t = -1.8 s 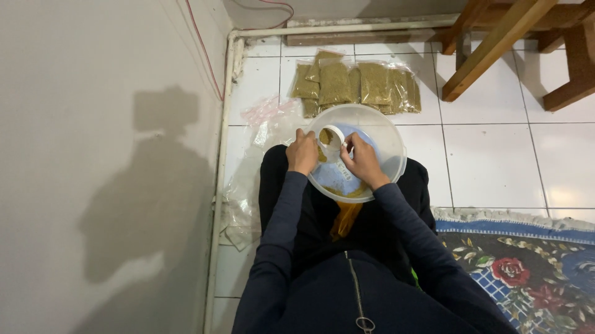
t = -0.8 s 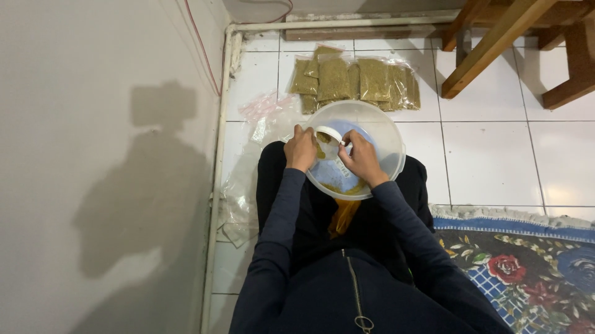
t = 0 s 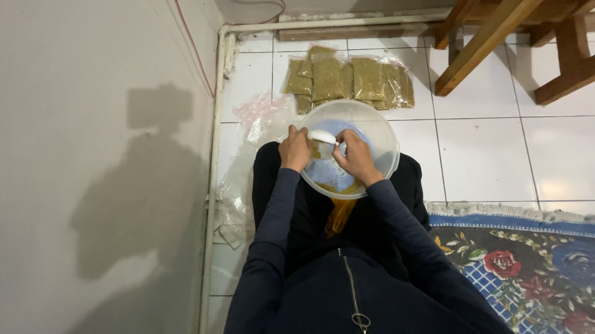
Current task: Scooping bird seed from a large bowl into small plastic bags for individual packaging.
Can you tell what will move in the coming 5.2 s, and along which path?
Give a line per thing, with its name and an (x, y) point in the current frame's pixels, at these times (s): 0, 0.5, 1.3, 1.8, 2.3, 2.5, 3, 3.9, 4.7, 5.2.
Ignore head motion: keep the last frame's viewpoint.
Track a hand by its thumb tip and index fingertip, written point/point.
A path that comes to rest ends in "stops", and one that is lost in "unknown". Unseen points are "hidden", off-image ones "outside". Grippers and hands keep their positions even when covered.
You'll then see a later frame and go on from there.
white plastic scoop: (322, 137) (322, 137) (322, 132) (341, 147) (343, 149) (340, 157) (329, 179) (331, 173) (330, 135) (326, 139)
right hand: (335, 147)/(338, 141) (334, 148)/(338, 142) (335, 144)/(338, 139) (342, 152)/(348, 145) (348, 161)/(347, 162) (344, 169)/(344, 171) (333, 195)/(339, 191) (341, 165)/(343, 164) (342, 144)/(346, 141) (336, 152)/(340, 147)

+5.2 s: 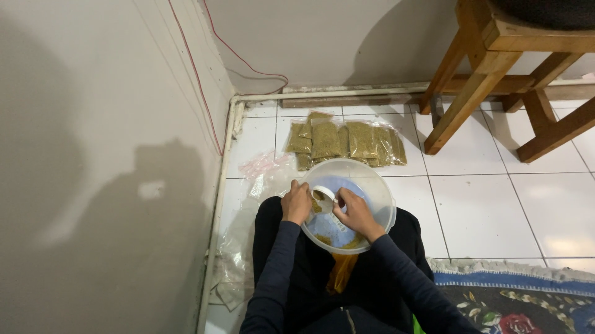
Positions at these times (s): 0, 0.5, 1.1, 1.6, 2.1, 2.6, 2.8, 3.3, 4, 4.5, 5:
white plastic scoop: (324, 194) (322, 194) (329, 183) (342, 173) (349, 146) (328, 187) (341, 183) (343, 176) (322, 188) (327, 181) (331, 223)
large translucent plastic bowl: (346, 206) (346, 206) (346, 206) (346, 177) (357, 149) (357, 180) (349, 193) (345, 203) stops
small clear plastic bag with a little seed: (318, 207) (318, 206) (317, 203) (321, 173) (330, 154) (333, 170) (328, 184) (318, 197) (317, 200) (317, 199) (315, 191)
left hand: (308, 190)/(307, 194) (306, 196)/(306, 195) (307, 190)/(305, 195) (314, 165)/(313, 160) (323, 140)/(321, 141) (328, 156)/(333, 153) (324, 167)/(324, 164) (316, 179)/(312, 181) (310, 187)/(308, 189) (309, 185)/(306, 191) (311, 178)/(307, 180)
right hand: (333, 205)/(337, 200) (333, 204)/(337, 199) (337, 194)/(341, 191) (349, 183)/(350, 176) (356, 158)/(354, 152) (335, 186)/(338, 182) (343, 182)/(344, 187) (352, 181)/(352, 184) (332, 200)/(334, 195) (336, 195)/(339, 189) (340, 225)/(339, 216)

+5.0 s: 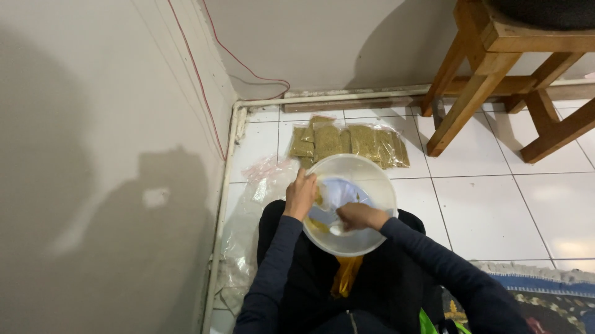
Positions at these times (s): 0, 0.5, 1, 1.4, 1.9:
white plastic scoop: (337, 227) (329, 226) (323, 226) (323, 238) (332, 183)
large translucent plastic bowl: (348, 204) (359, 221) (354, 220) (347, 216) (344, 209)
small clear plastic bag with a little seed: (320, 195) (339, 205) (332, 206) (321, 201) (317, 201)
left hand: (315, 182)/(312, 184) (338, 192)/(335, 192) (330, 190)/(327, 192) (320, 189)/(316, 191) (313, 188)/(307, 194)
right hand: (346, 229)/(344, 220) (328, 213)/(318, 209) (329, 237)/(332, 230) (335, 233)/(337, 230) (342, 186)/(345, 187)

